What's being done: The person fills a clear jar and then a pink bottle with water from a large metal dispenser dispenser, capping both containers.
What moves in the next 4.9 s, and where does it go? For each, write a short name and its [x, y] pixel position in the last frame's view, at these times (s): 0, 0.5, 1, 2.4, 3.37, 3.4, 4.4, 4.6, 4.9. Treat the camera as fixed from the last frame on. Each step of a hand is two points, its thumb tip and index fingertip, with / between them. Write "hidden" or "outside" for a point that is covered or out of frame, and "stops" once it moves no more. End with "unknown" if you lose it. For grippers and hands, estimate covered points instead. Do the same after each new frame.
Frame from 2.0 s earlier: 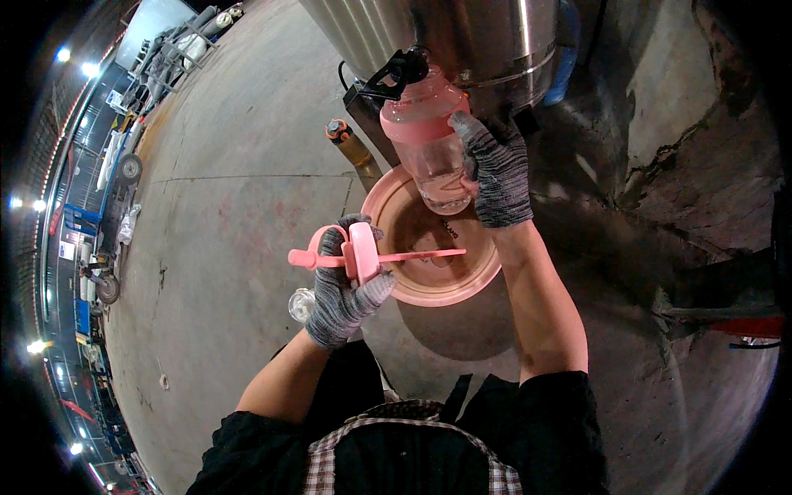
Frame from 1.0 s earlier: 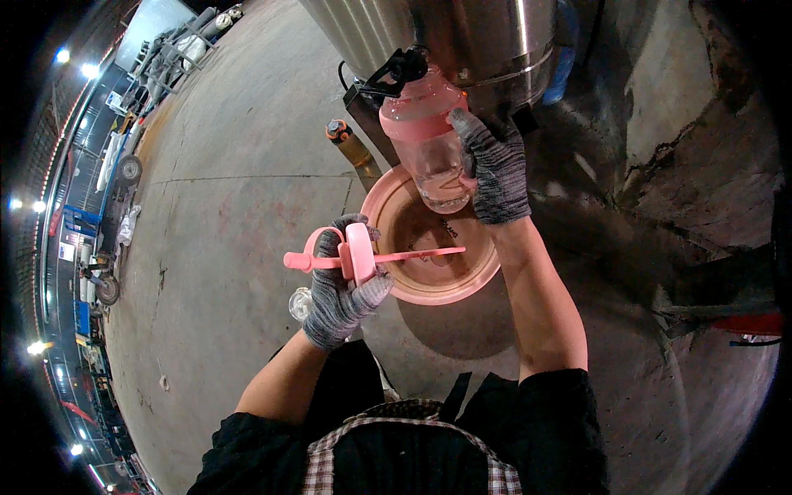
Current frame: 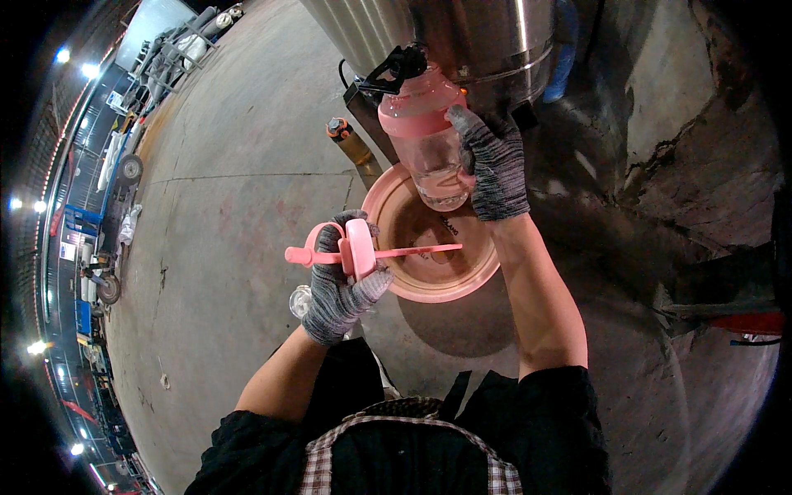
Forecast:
pink lid with straw: [359, 250] [359, 252] [361, 255] [363, 260] [368, 263] [368, 264] [359, 263] stops
left hand: [388, 276]/[358, 220] [385, 276]/[357, 220] [393, 286]/[359, 222] [389, 290]/[358, 226] [397, 294]/[365, 228] [396, 294]/[364, 228] [385, 292]/[355, 229] stops

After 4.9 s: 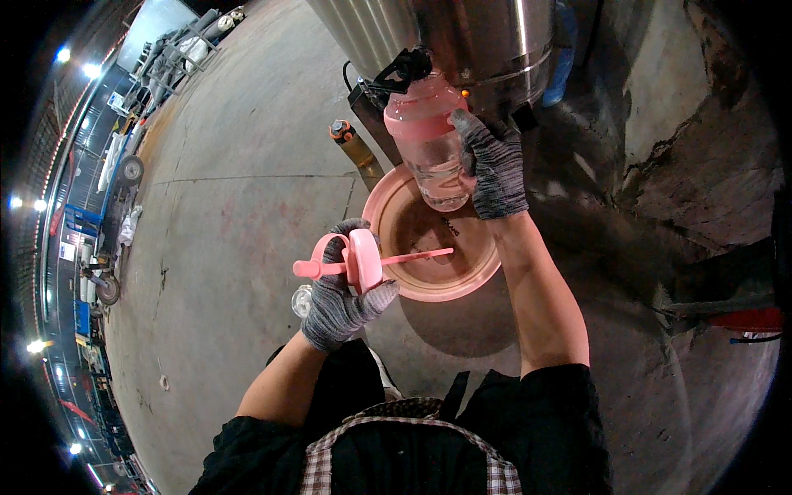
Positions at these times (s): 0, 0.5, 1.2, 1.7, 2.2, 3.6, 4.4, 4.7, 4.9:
right hand: [455, 118]/[456, 117] [455, 121]/[458, 118] [459, 126]/[458, 135] [466, 136]/[469, 154] stops

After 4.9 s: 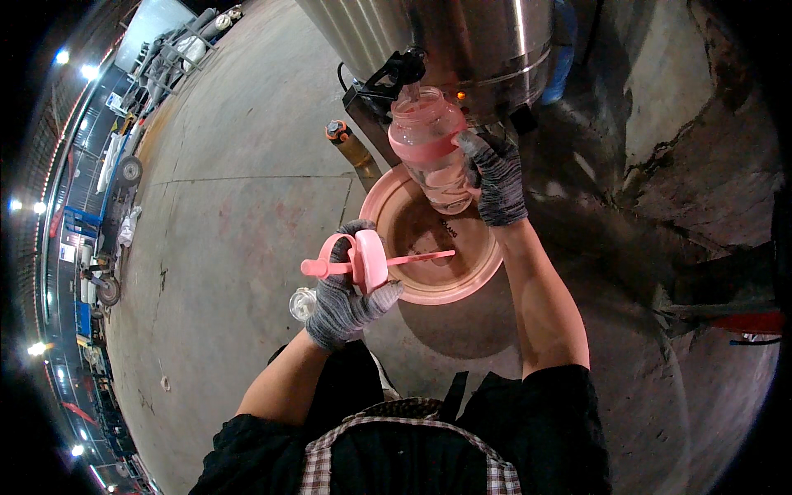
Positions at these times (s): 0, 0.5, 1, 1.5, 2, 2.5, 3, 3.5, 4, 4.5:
right hand: [460, 139]/[463, 158] [463, 142]/[465, 159] [463, 142]/[472, 165] [463, 141]/[474, 167] [458, 158]/[460, 151] [463, 142]/[469, 164] [462, 146]/[466, 163] [461, 149]/[463, 154] [462, 145]/[465, 164] [463, 152]/[462, 152]

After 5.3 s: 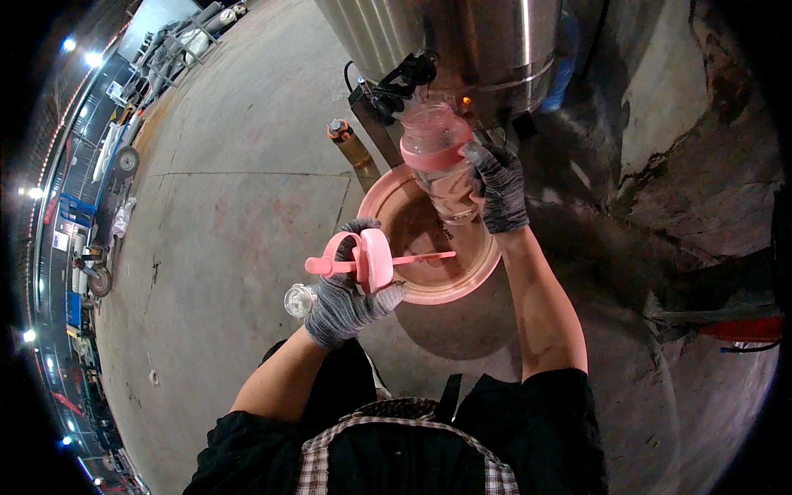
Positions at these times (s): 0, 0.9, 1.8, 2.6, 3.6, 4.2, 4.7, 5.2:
clear bottle with pink band: [443, 163] [441, 165] [442, 164] [444, 162] [443, 161] [445, 160] [448, 161] [434, 178]
pink lid with straw: [374, 260] [370, 262] [369, 260] [325, 225] [362, 129] [361, 117] [354, 55] [145, 68]
black dispenser tap lever: [394, 82] [394, 82] [394, 82] [394, 82] [386, 79] [390, 79] [417, 45] [413, 41]
left hand: [402, 292]/[369, 228] [396, 294]/[366, 232] [400, 292]/[363, 227] [345, 255]/[325, 185] [383, 166]/[363, 104] [380, 148]/[376, 88] [372, 80]/[368, 49] [147, 59]/[178, 19]

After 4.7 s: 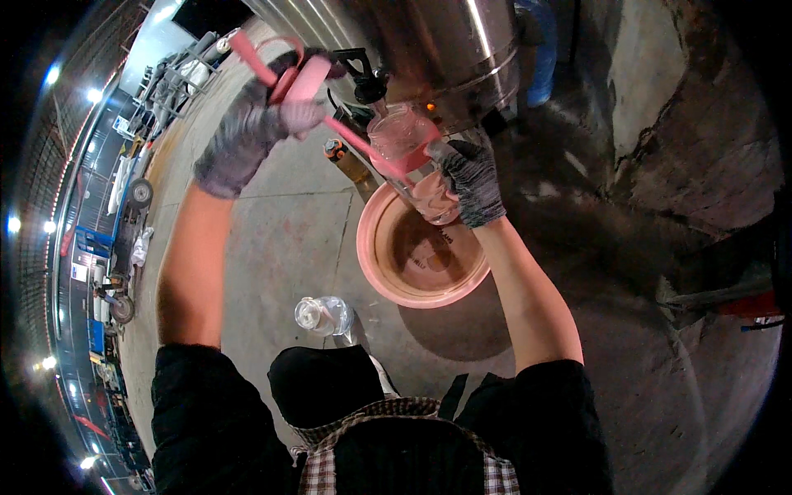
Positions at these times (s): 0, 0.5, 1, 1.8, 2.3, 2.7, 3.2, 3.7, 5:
clear bottle with pink band: [415, 163] [403, 181] [384, 188] [352, 210] [350, 214] [340, 218] [337, 209] stops
pink lid with straw: [301, 84] [136, 122] [235, 113] [308, 167] [307, 161] [291, 174] [293, 164] [291, 166] [295, 172]
left hand: [314, 104]/[316, 75] [135, 118]/[157, 77] [245, 117]/[258, 87] [315, 181]/[308, 150] [319, 167]/[298, 165] [293, 198]/[291, 142] [292, 185]/[277, 118] [288, 198]/[260, 133] [285, 196]/[243, 138]
right hand: [432, 146]/[433, 159] [425, 160]/[426, 173] [408, 163]/[412, 176] [370, 177]/[372, 197] [353, 191]/[361, 199] [354, 184]/[363, 204] [355, 189]/[351, 192] [361, 192]/[349, 186] [365, 208]/[349, 195]

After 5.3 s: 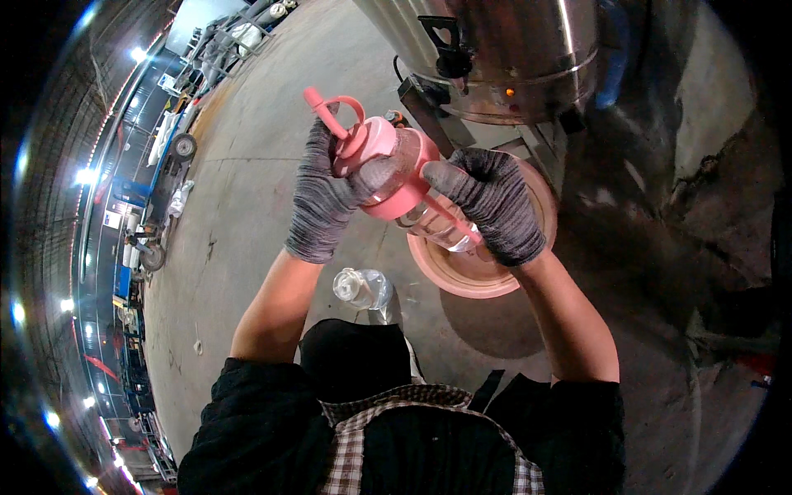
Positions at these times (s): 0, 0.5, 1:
clear bottle with pink band: [413, 192] [398, 204] [385, 217]
pink lid with straw: [365, 146] [350, 159] [335, 167]
left hand: [390, 168]/[342, 104] [378, 174]/[334, 123] [361, 186]/[311, 109]
right hand: [432, 179]/[431, 173] [416, 190]/[427, 194] [410, 199]/[417, 200]

